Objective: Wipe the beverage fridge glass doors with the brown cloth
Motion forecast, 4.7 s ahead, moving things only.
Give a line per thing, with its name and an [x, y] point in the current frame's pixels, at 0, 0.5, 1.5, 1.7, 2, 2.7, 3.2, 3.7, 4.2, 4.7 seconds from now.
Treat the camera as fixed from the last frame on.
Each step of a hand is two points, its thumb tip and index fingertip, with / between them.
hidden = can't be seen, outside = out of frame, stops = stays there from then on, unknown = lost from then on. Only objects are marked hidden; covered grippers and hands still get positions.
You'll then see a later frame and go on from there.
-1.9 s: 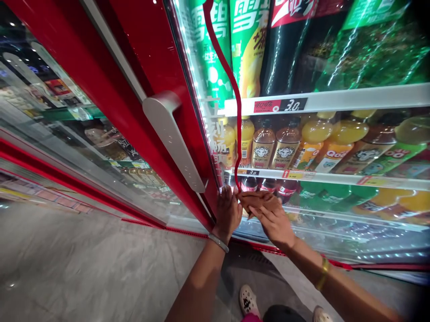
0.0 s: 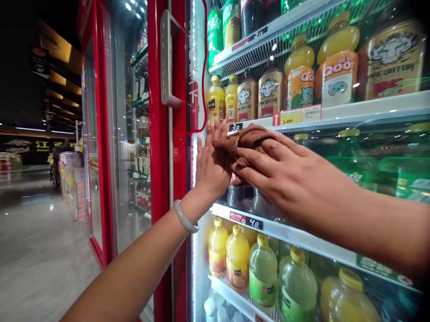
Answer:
brown cloth: [247, 146] [269, 156] outside [396, 129] outside outside outside hidden hidden hidden
left hand: [237, 153]/[228, 124] [239, 156]/[228, 128] [332, 144]/[330, 101] [338, 148]/[330, 103] [328, 146]/[328, 103] [355, 155]/[372, 110] outside outside outside outside
right hand: [255, 183]/[235, 169] [282, 195]/[258, 178] outside [401, 189]/[372, 156] outside/[401, 134] outside unknown

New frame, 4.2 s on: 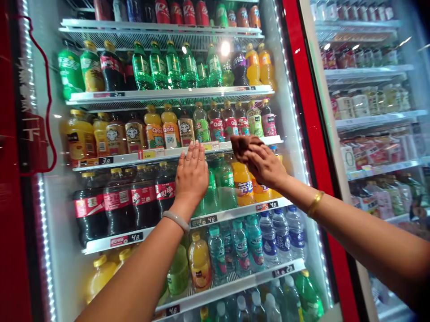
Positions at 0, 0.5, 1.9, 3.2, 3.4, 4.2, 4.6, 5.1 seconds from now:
brown cloth: [246, 148] [229, 147] [261, 132] [256, 164] [268, 141] [283, 153] stops
left hand: [204, 163]/[203, 144] [208, 164]/[208, 145] [231, 157]/[229, 139] [231, 157]/[229, 139] [231, 157]/[230, 138] [262, 154]/[262, 135] [265, 155]/[267, 138] [266, 155]/[267, 138]
right hand: [245, 163]/[238, 156] [232, 166]/[224, 156] [253, 138]/[254, 136] [252, 173]/[245, 167] [263, 148]/[261, 141] [281, 156]/[278, 151] [277, 161]/[272, 156] [279, 165]/[273, 159]

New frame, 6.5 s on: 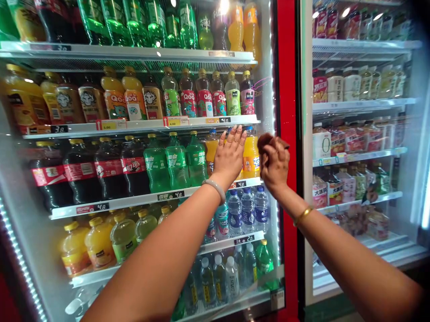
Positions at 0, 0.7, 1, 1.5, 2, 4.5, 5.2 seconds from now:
brown cloth: [270, 146] [283, 182] [267, 198] [264, 203] [259, 205] [208, 213] [194, 194]
left hand: [239, 150]/[245, 133] [245, 169]/[253, 150] [249, 189]/[255, 170] [246, 205]/[250, 188] [223, 200]/[228, 180] [190, 217]/[190, 197] [169, 217]/[164, 196]
right hand: [265, 156]/[263, 148] [272, 190]/[278, 179] [261, 202]/[261, 193] [257, 209]/[260, 200] [251, 213]/[255, 203] [203, 222]/[204, 212] [190, 212]/[187, 201]

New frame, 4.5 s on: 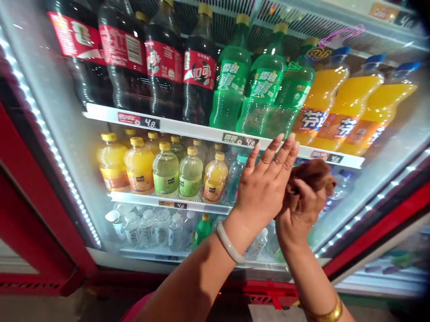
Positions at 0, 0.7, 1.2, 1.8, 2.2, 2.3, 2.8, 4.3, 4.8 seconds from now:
brown cloth: [311, 176] [317, 137] [282, 156] [251, 151] [234, 154] [246, 132] [233, 123] [136, 147] [117, 142]
left hand: [281, 172]/[296, 143] [263, 160]/[264, 125] [235, 157]/[244, 123] [216, 152]/[225, 117] [195, 147]/[207, 113] [192, 146]/[201, 112] [169, 145]/[174, 110] [74, 135]/[73, 97] [48, 138]/[48, 103]
right hand: [290, 185]/[300, 172] [280, 165]/[293, 147] [258, 171]/[265, 154] [229, 169]/[226, 157] [212, 172]/[207, 157] [218, 161]/[215, 144] [197, 152]/[195, 134] [116, 167]/[98, 155] [94, 167]/[68, 153]

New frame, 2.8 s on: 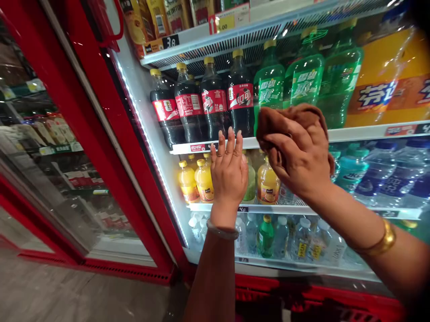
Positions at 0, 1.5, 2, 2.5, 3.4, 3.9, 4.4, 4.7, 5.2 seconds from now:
brown cloth: [294, 130] [216, 166] [204, 165] [188, 158] [202, 190] [231, 188] [284, 198] [289, 202] [350, 194]
left hand: [241, 159]/[241, 133] [183, 166]/[180, 144] [170, 171]/[167, 151] [160, 174]/[157, 155] [178, 201]/[174, 182] [202, 205]/[196, 186] [228, 203]/[218, 185] [260, 208]/[253, 187] [298, 213]/[290, 191]
right hand: [264, 160]/[259, 146] [207, 182]/[195, 175] [194, 184]/[181, 178] [180, 176]/[169, 169] [200, 209]/[185, 204] [229, 212]/[216, 206] [270, 214]/[258, 208] [286, 220]/[276, 214] [328, 217]/[324, 210]

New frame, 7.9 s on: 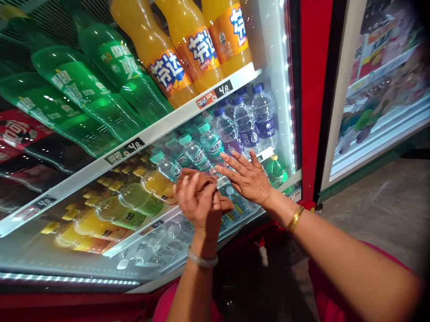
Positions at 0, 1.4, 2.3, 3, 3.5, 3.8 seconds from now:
brown cloth: [202, 188] [236, 178] [256, 164] [254, 166] [268, 159] [280, 158]
left hand: [221, 189]/[224, 185] [244, 181]/[247, 171] [265, 172]/[269, 163] [260, 174]/[266, 166] [279, 162]/[285, 157] [290, 165]/[295, 157]
right hand: [230, 176]/[218, 167] [244, 167]/[240, 152] [257, 152]/[258, 133] [263, 148]/[253, 133] [272, 141]/[265, 123] [286, 133]/[278, 117]

